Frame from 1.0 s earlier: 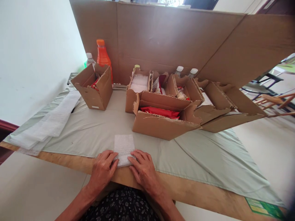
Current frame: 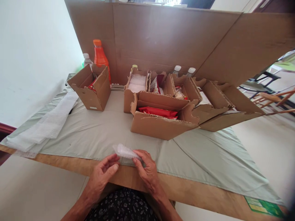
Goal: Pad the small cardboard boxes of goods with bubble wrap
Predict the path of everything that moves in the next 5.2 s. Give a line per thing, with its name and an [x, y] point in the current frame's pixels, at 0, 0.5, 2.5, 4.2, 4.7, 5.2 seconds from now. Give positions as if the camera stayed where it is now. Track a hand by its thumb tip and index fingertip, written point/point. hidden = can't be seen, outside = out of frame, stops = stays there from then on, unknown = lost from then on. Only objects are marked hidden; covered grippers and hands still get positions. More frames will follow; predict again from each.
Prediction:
bubble wrap strip: [126, 153] [128, 164] [142, 115] [96, 148] [106, 137] [111, 128]
cardboard box of red snack packets: [162, 117] [162, 117] [162, 117] [108, 136] [104, 123] [107, 115]
left hand: [116, 163]/[117, 155] [131, 169]/[131, 165] [136, 124]/[128, 109] [104, 169]/[99, 155] unknown
right hand: [135, 158]/[130, 153] [134, 171]/[135, 152] [212, 122]/[211, 118] [134, 133]/[137, 117] [123, 113]/[122, 101] [123, 110]/[122, 100]

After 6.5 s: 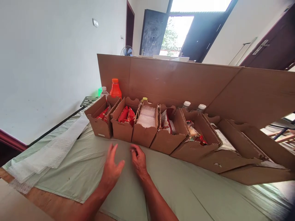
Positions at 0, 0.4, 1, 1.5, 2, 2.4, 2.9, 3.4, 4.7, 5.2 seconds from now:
bubble wrap strip: [61, 145] [61, 145] [61, 145] [61, 145] [61, 145] [61, 145] [62, 141] [111, 178] [112, 187] [111, 195]
cardboard box of red and pink packets: [102, 117] [100, 115] [93, 150] [120, 202] [165, 162] [162, 161] stops
left hand: [121, 158]/[117, 145] [89, 184]/[93, 174] [75, 182]/[65, 171] [92, 208]/[94, 182] [136, 170]/[133, 153] [76, 171]/[79, 163] [55, 160]/[59, 160] outside outside/[107, 212] outside/[106, 217]
right hand: [132, 150]/[129, 146] [101, 128]/[102, 117] [116, 166]/[107, 166] outside/[159, 197] [177, 188]/[179, 175] [176, 202]/[180, 186] [176, 199]/[177, 187] outside/[139, 214] outside [121, 220]/[114, 213]

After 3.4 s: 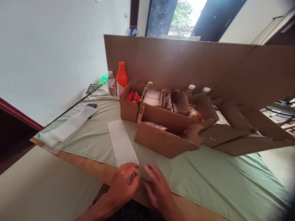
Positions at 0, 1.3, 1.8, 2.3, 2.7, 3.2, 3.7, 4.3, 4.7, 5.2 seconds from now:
bubble wrap strip: [123, 146] [123, 153] [123, 158] [123, 158] [122, 159] [122, 162] [123, 168] [123, 166] [130, 180] [195, 160]
left hand: [135, 174]/[138, 177] [115, 176]/[121, 167] [118, 176]/[121, 170] [118, 176]/[120, 168] [117, 166]/[118, 162] [116, 168]/[118, 164] [116, 170]/[118, 167] [119, 176]/[122, 173] [125, 179]/[132, 166] [146, 155]/[146, 132]
right hand: [152, 179]/[146, 168] [137, 182]/[129, 172] [132, 171]/[127, 167] [133, 175]/[128, 171] [132, 173]/[129, 164] [133, 172]/[131, 162] [130, 173]/[127, 163] [132, 171]/[128, 165] [146, 191]/[140, 167] [215, 169]/[210, 151]

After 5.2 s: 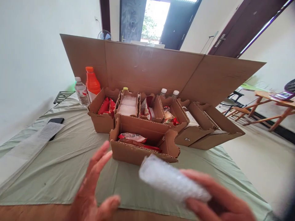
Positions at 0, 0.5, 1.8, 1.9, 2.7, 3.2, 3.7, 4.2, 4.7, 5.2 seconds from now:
bubble wrap strip: [171, 180] [155, 138] [182, 144] [178, 148] [92, 156] [81, 154] hidden hidden hidden hidden
cardboard box of red and pink packets: [143, 142] [141, 147] [162, 145] [159, 149] [69, 158] [57, 151] [73, 117] [78, 111] [77, 109] [73, 107]
left hand: [116, 187]/[115, 154] [120, 159]/[128, 156] [132, 172]/[122, 142] [131, 175]/[122, 146] unknown
right hand: [191, 187]/[184, 165] [160, 140]/[160, 142] [186, 181]/[185, 171] [183, 184]/[183, 173] outside/[90, 176] [94, 183]/[92, 159] [87, 154]/[92, 134] [87, 150]/[93, 132] [85, 147]/[89, 129] [88, 147]/[87, 135]

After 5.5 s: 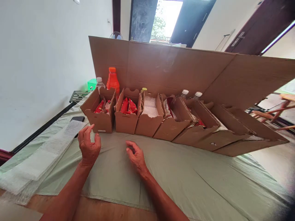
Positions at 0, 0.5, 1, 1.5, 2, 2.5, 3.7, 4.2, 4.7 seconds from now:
cardboard box topped with bubble wrap: [149, 114] [149, 114] [149, 114] [157, 114] [173, 117] stops
cardboard box of maroon and white packets: [172, 117] [172, 117] [172, 117] [172, 117] [172, 120] [180, 121] stops
cardboard box with white goods: [220, 129] [220, 129] [220, 129] [220, 129] [220, 129] [220, 129] [214, 130] [212, 131] [216, 131]
cardboard box with white patterned goods: [251, 133] [251, 133] [251, 133] [251, 133] [251, 133] [251, 133] [251, 133] [244, 137] [237, 135]
left hand: [98, 132]/[96, 124] [122, 117]/[122, 116] [120, 118]/[119, 116] [158, 126]/[164, 114] [161, 124]/[156, 124] [169, 126]/[173, 114] [210, 136]/[206, 136] [208, 136]/[204, 136] [211, 138]/[212, 131]
right hand: [127, 149]/[124, 142] [133, 144]/[135, 129] [131, 147]/[133, 130] [176, 151]/[177, 138] [174, 147]/[175, 135] [193, 155]/[188, 147] [232, 159]/[228, 153] [278, 137]/[264, 138] [250, 137]/[244, 138]

